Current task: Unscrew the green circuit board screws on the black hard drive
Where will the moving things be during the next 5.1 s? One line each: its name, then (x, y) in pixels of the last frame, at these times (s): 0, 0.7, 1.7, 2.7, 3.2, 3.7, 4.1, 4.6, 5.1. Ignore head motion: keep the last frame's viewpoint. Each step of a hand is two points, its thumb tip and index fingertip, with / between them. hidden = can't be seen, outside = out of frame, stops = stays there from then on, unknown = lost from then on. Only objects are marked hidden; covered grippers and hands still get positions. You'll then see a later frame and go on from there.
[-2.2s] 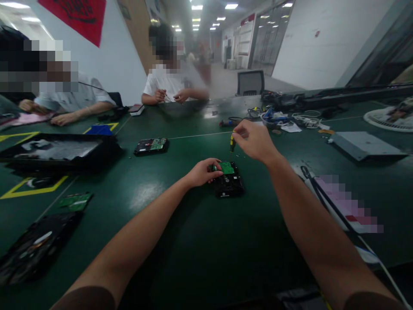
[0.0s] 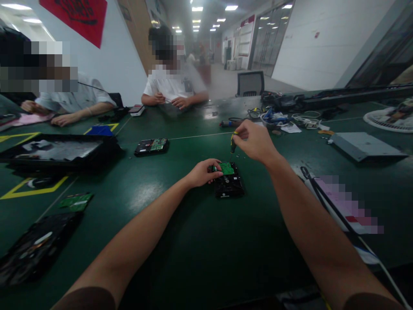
yellow and black screwdriver: (233, 146) (232, 146) (233, 148) (235, 152) (235, 154) (235, 157) (236, 160) stops
right hand: (234, 137)/(237, 134) (232, 139)/(231, 135) (232, 139)/(230, 140) (233, 138)/(235, 144) (232, 151)/(235, 151) (232, 148)/(237, 149) (236, 164)/(240, 156) (238, 165)/(242, 161) (240, 162)/(239, 160)

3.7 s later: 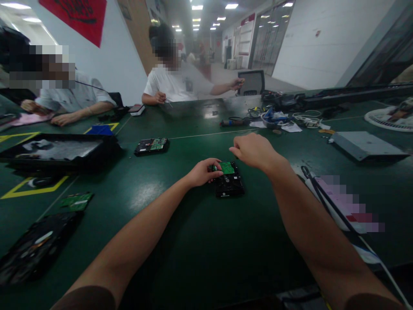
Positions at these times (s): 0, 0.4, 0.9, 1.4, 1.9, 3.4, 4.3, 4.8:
right hand: (232, 148)/(237, 148) (236, 164)/(240, 156) (238, 165)/(242, 161) (240, 161)/(240, 160) (237, 158)/(236, 159) (231, 150)/(235, 147) (230, 150)/(232, 147) (230, 149)/(228, 144)

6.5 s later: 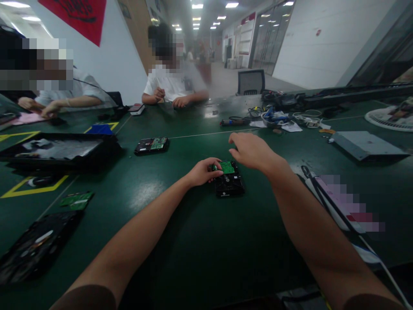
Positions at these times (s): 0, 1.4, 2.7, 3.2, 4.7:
yellow and black screwdriver: (234, 155) (234, 156) (235, 150) (236, 149) (236, 146)

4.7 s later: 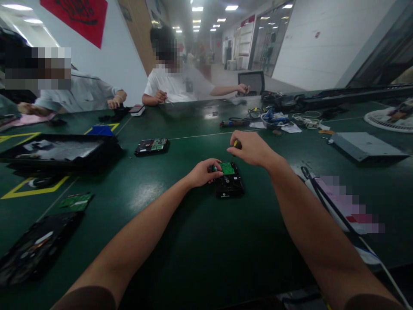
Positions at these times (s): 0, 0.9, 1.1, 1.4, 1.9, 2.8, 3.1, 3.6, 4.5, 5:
yellow and black screwdriver: (236, 147) (232, 149) (235, 149) (236, 143) (238, 141) (213, 120) (219, 128) (306, 175) (249, 154) (246, 153)
right hand: (230, 148)/(232, 146) (227, 138)/(233, 146) (230, 138)/(230, 143) (227, 146)/(229, 145) (228, 145)/(230, 144) (202, 119)/(208, 119) (211, 127)/(212, 127) (306, 179)/(304, 181) (244, 158)/(247, 157) (242, 155)/(245, 155)

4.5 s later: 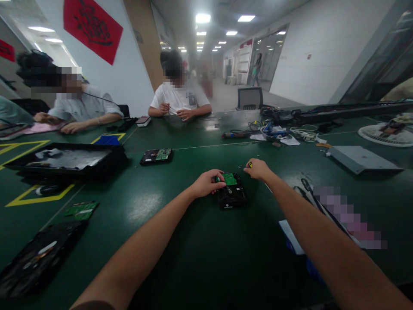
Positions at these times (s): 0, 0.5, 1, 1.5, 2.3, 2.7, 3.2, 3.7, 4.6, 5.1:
yellow and black screwdriver: (250, 165) (247, 164) (246, 171) (240, 169) (240, 169) (239, 169) (239, 169) (249, 155) (232, 147) (240, 152)
right hand: (246, 169)/(248, 168) (244, 165)/(246, 166) (234, 171)/(235, 172) (229, 173)/(231, 174) (230, 173)/(231, 174) (230, 173)/(231, 174) (230, 173)/(231, 174) (240, 154)/(238, 150) (228, 144)/(229, 137) (236, 150)/(237, 146)

